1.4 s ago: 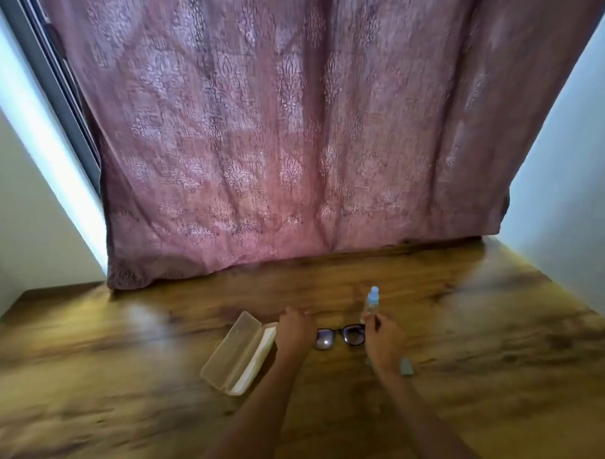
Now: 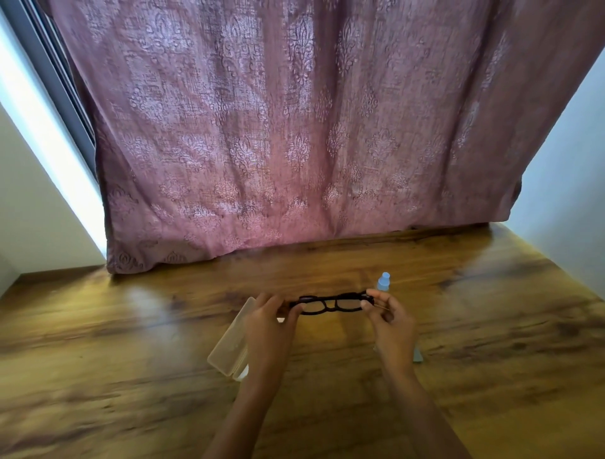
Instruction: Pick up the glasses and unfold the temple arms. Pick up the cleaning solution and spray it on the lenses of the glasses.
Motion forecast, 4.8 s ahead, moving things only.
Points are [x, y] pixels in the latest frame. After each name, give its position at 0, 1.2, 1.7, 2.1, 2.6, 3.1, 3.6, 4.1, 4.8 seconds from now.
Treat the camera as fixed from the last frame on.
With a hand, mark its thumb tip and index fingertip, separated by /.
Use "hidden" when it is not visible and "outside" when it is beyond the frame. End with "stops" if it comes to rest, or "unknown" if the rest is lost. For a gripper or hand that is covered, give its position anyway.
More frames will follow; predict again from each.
black-framed glasses: [331, 302] [323, 309] [325, 315] [334, 311] [338, 302] [328, 271] [324, 263] [325, 266] [347, 280]
small spray bottle with blue top: [382, 288] [382, 288] [382, 288] [382, 288] [382, 288] [382, 288] [378, 291] [385, 296] [395, 327]
left hand: [301, 302]/[298, 299] [281, 291]/[279, 304] [280, 294]/[281, 306] [288, 292]/[282, 301] [297, 296]/[301, 298] [287, 276]/[291, 295] [286, 267]/[293, 282] [285, 271]/[291, 287] [302, 284]/[311, 302]
right hand: [363, 301]/[366, 289] [353, 306]/[352, 296] [366, 290]/[365, 295] [370, 281]/[368, 279] [368, 278]/[368, 285] [394, 289]/[398, 278] [376, 295]/[388, 280] [381, 289]/[373, 284] [375, 312]/[368, 273]

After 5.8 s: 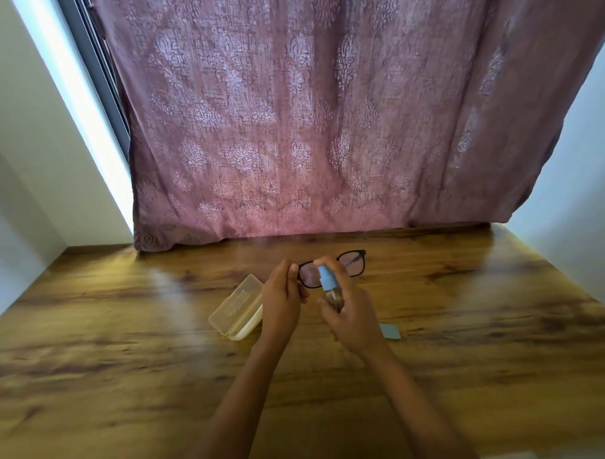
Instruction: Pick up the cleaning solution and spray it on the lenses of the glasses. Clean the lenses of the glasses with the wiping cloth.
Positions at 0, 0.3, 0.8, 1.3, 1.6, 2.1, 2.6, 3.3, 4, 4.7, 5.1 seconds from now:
black-framed glasses: [333, 265] [334, 268] [330, 268] [321, 265] [321, 264] [321, 261] [324, 260] [325, 258] [323, 256] [327, 266] [327, 267]
small spray bottle with blue top: [333, 292] [333, 294] [330, 301] [362, 284] [360, 278] [352, 284] [383, 281] [386, 286] stops
grey-green wiping cloth: [389, 331] [389, 331] [389, 331] [389, 331] [389, 331] [389, 331] [389, 331] [389, 331] [389, 331] [368, 330] [370, 323]
left hand: [291, 264]/[300, 280] [291, 266]/[299, 282] [289, 265]/[298, 281] [279, 263]/[291, 281] [280, 262]/[292, 280] [279, 260]/[291, 277] [284, 259]/[297, 276] [288, 260]/[299, 273] [286, 258]/[298, 274] [288, 268]/[299, 283] [288, 269]/[299, 285]
right hand: [320, 295]/[314, 259] [316, 296]/[314, 256] [314, 301]/[309, 267] [342, 273]/[345, 252] [338, 273]/[340, 247] [332, 277]/[332, 253] [381, 279]/[372, 263] [381, 285]/[394, 276] [386, 291]/[403, 285] [370, 335]/[368, 313] [370, 323]/[367, 312]

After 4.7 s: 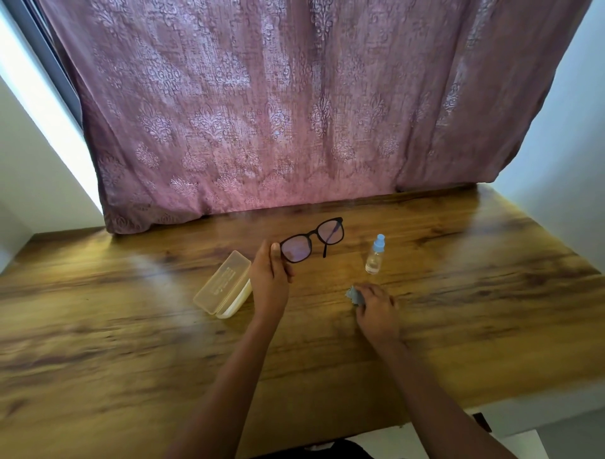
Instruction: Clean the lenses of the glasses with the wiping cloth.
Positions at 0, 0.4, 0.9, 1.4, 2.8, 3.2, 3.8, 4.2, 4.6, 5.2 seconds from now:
black-framed glasses: [313, 237] [313, 238] [317, 242] [316, 247] [321, 247] [318, 251] [318, 253] [318, 249] [312, 250] [310, 253]
grey-green wiping cloth: [357, 297] [359, 292] [313, 257] [307, 272] [316, 258] [305, 280] [300, 276] [309, 258] [306, 274] [298, 274]
left hand: [272, 242]/[285, 257] [272, 243]/[285, 258] [276, 246]/[290, 261] [274, 248]/[285, 266] [281, 249]/[293, 266] [277, 251]/[287, 268] [277, 253]/[287, 269] [278, 250]/[289, 265] [272, 251]/[283, 268] [270, 255]/[283, 270]
right hand: [360, 302]/[357, 281] [359, 290]/[357, 280] [309, 248]/[310, 238] [307, 273]/[308, 265] [315, 260]/[314, 249] [304, 279]/[302, 272] [296, 281]/[294, 267] [302, 260]/[301, 250] [307, 276]/[307, 265] [301, 282]/[300, 271]

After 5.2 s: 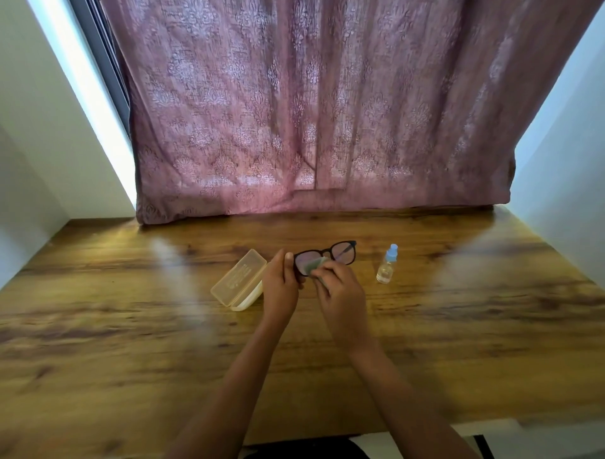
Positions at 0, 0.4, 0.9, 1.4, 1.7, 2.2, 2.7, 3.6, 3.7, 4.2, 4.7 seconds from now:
grey-green wiping cloth: [317, 265] [305, 258] [305, 253] [312, 246] [312, 264] [307, 268] [302, 269] [302, 250] [295, 260] [309, 260] [338, 244]
left hand: [288, 252]/[298, 268] [288, 250]/[295, 267] [288, 247]/[295, 264] [285, 247]/[296, 263] [282, 246]/[291, 263] [281, 248]/[289, 264] [281, 248]/[290, 266] [281, 247]/[291, 262] [280, 248]/[291, 264] [279, 245]/[287, 261] [276, 246]/[283, 262]
right hand: [315, 280]/[315, 270] [300, 270]/[298, 258] [303, 265]/[302, 254] [309, 257]/[309, 249] [308, 272]/[308, 264] [305, 278]/[304, 267] [300, 283]/[298, 265] [300, 263]/[297, 249] [293, 274]/[290, 256] [312, 275]/[307, 254] [339, 253]/[341, 237]

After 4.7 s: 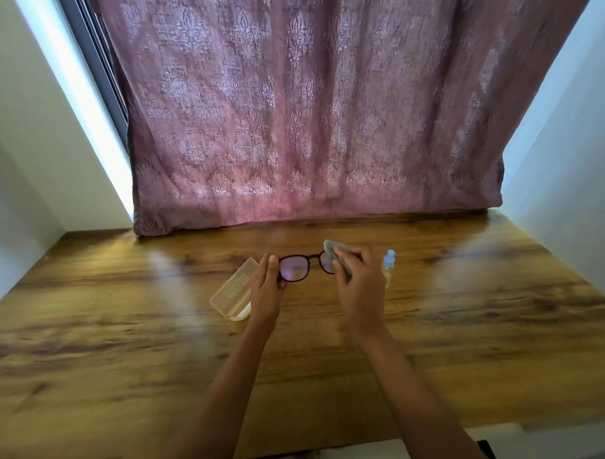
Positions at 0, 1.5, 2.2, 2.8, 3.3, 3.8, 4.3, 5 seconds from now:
grey-green wiping cloth: [336, 252] [338, 269] [341, 255] [339, 256] [335, 267] [327, 272] [324, 267] [334, 255]
right hand: [337, 260]/[338, 244] [338, 278]/[336, 268] [343, 266]/[342, 253] [342, 268]/[341, 252] [336, 278]/[334, 261] [324, 284]/[324, 269] [319, 280]/[319, 260] [336, 269]/[335, 249]

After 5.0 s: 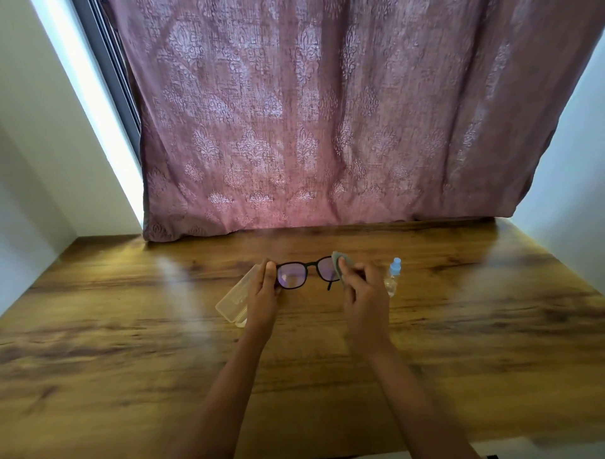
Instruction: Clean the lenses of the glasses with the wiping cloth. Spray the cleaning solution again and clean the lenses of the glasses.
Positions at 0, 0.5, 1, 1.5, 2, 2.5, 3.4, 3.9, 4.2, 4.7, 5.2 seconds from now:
black-framed glasses: [311, 268] [298, 263] [289, 263] [285, 254] [292, 261] [293, 268] [301, 257] [305, 253] [310, 254] [328, 261] [331, 260]
small spray bottle with blue top: [392, 277] [392, 277] [392, 277] [392, 277] [392, 277] [392, 277] [392, 277] [383, 270] [369, 271] [332, 275] [321, 278]
grey-green wiping cloth: [340, 262] [356, 288] [366, 319] [369, 329] stops
left hand: [271, 262]/[281, 277] [257, 259]/[267, 274] [252, 262]/[264, 272] [258, 259]/[267, 273] [277, 249]/[280, 236] [288, 264]/[289, 254] [275, 263]/[279, 261] [280, 260]/[280, 260] [284, 263]/[285, 261] [298, 264]/[297, 262] [301, 265]/[304, 262]
right hand: [343, 276]/[341, 256] [362, 293]/[360, 276] [360, 310]/[361, 299] [369, 271]/[353, 266] [368, 269]/[351, 268] [355, 276]/[339, 278] [393, 277]/[407, 268] [381, 274]/[390, 266] [369, 274]/[365, 273] [327, 278]/[319, 256] [306, 276]/[305, 254]

